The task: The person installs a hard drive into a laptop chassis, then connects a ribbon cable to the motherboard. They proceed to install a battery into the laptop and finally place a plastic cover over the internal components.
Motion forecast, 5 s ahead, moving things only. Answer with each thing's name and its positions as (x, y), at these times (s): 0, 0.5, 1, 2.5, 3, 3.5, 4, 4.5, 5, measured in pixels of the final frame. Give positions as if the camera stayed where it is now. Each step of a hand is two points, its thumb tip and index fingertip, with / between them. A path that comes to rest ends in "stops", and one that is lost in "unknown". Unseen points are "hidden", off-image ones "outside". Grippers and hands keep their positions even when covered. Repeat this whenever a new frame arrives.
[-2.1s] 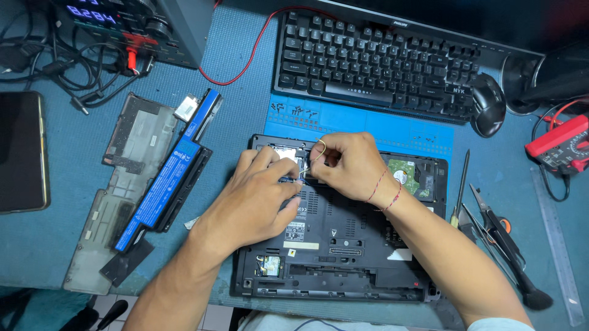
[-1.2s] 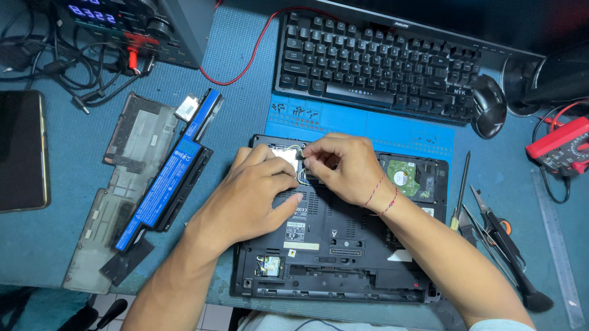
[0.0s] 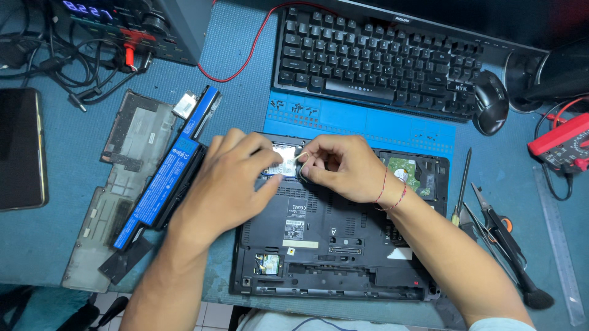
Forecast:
thin yellow antenna wire: (301, 158) (304, 162) (314, 166) (324, 161) (303, 155) (317, 162) (296, 153) (273, 150) (264, 166)
left hand: (280, 177)/(275, 168) (260, 172)/(261, 174) (280, 185)/(281, 182) (292, 180)/(295, 173) (294, 174)/(300, 159) (289, 169)/(296, 154) (304, 161)/(310, 145) (291, 152)/(295, 148) (285, 166)/(286, 159)
right hand: (309, 168)/(303, 163) (310, 167)/(304, 169) (311, 170)/(308, 171) (318, 170)/(304, 158) (310, 154)/(301, 153) (329, 151)/(323, 156) (331, 158)/(321, 151) (341, 158)/(331, 148) (287, 155)/(280, 155)

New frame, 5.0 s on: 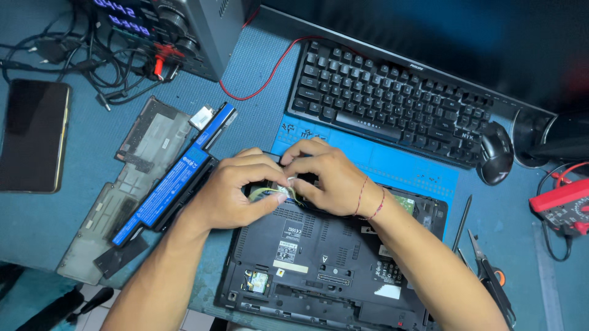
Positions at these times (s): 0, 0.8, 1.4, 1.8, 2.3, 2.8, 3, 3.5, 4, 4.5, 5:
thin yellow antenna wire: (266, 191) (310, 167) (304, 178) (313, 167) (310, 173) (300, 183) (299, 181) (295, 174) (293, 178) (301, 183) (295, 166)
left hand: (286, 194)/(288, 187) (261, 198)/(262, 199) (279, 190)/(276, 181) (289, 198)/(292, 193) (294, 202)/(288, 205) (291, 206)/(284, 209) (291, 206)/(283, 209) (292, 208)/(280, 213) (294, 217)/(284, 218) (296, 226)/(287, 217) (297, 232)/(287, 222)
right hand: (290, 181)/(283, 180) (300, 178)/(291, 168) (304, 166)/(300, 166) (308, 171)/(304, 165) (308, 176)/(305, 175) (304, 181)/(301, 180) (304, 178)/(299, 171) (303, 183)/(297, 184) (303, 184)/(295, 183) (298, 184)/(296, 183) (309, 163)/(302, 163)

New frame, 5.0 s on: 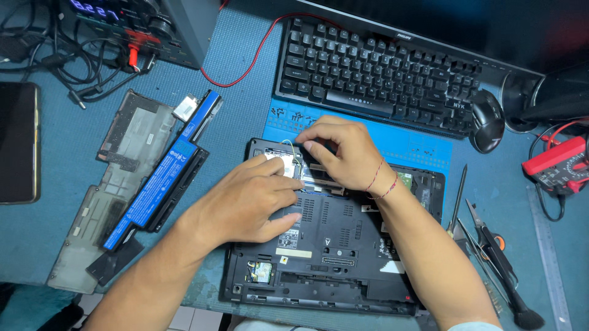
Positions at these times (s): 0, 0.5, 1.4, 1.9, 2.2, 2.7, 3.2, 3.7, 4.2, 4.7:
thin yellow antenna wire: (292, 148) (290, 153) (300, 163) (297, 162) (300, 161) (297, 160) (298, 160) (297, 162) (298, 166) (294, 159)
left hand: (301, 215)/(290, 206) (287, 160)/(293, 136) (278, 155)/(278, 161) (285, 171)/(288, 149) (301, 193)/(302, 141) (298, 185)/(292, 134) (294, 186)/(287, 146) (293, 183)/(288, 165) (293, 183)/(288, 165) (266, 169)/(265, 165)
right hand: (306, 143)/(299, 145) (298, 156)/(294, 155) (303, 176)/(299, 163) (302, 179)/(303, 161) (303, 181)/(307, 158) (303, 164)/(298, 160) (304, 163)/(302, 156) (305, 161)/(302, 155) (307, 166)/(301, 161) (305, 168)/(301, 163)

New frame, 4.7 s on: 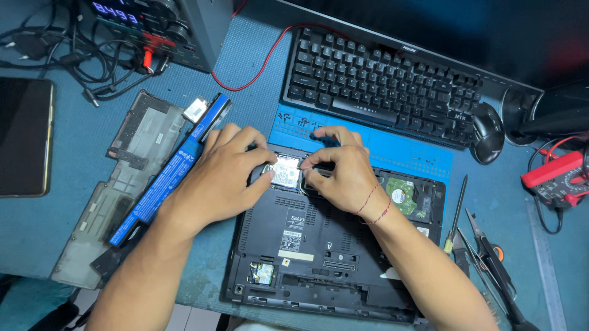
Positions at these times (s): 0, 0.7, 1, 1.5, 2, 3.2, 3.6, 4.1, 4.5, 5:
thin yellow antenna wire: (299, 164) (286, 158) (284, 157) (279, 158) (281, 156) (270, 156) stops
left hand: (271, 172)/(271, 169) (264, 168)/(270, 172) (262, 166)/(272, 171) (268, 163)/(273, 165) (264, 166)/(266, 165) (262, 168)/(267, 163) (264, 166)/(268, 158) stops
right hand: (309, 173)/(305, 168) (308, 174)/(301, 171) (306, 174)/(295, 163) (308, 173)/(288, 160) (302, 166)/(290, 159) (276, 154)/(282, 155) stops

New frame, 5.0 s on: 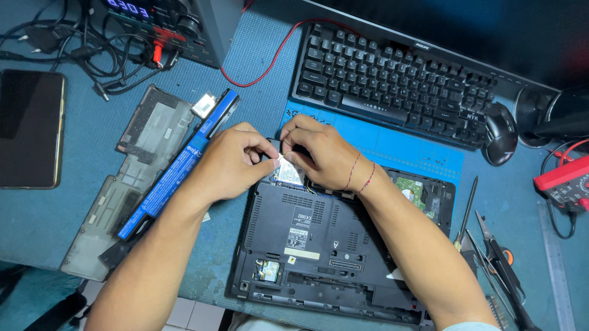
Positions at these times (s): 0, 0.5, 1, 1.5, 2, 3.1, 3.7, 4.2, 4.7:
thin yellow antenna wire: (281, 154) (280, 155) (296, 156) (296, 156) (296, 156) hidden hidden hidden hidden
thin blue antenna wire: (292, 187) (292, 187) (292, 187) (292, 187) (288, 186) (276, 179) stops
left hand: (273, 164)/(277, 156) (280, 165)/(274, 155) (262, 161)/(266, 148) (267, 180)/(269, 178) (271, 179)/(268, 181) (264, 177)/(265, 179) (266, 173)/(263, 167) (264, 177)/(262, 166) (268, 179)/(267, 178)
right hand: (283, 153)/(292, 156) (285, 154)/(290, 156) (307, 131)/(302, 129) (338, 161)/(329, 157) (327, 174)/(314, 168) (276, 171)/(276, 175) stops

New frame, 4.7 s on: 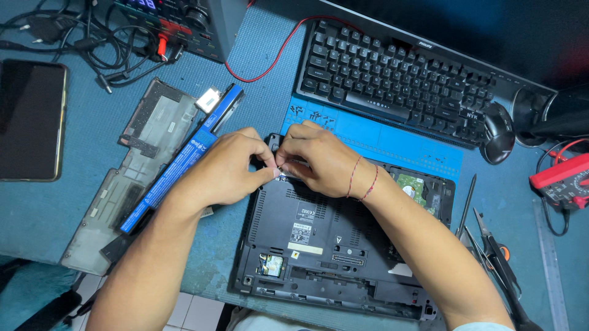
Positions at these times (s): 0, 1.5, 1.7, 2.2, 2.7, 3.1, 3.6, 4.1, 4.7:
left hand: (273, 173)/(272, 172) (268, 175)/(270, 176) (270, 175)/(271, 176) (274, 176)/(268, 189) (270, 168)/(270, 172) (270, 170)/(266, 161) (264, 175)/(261, 156) stops

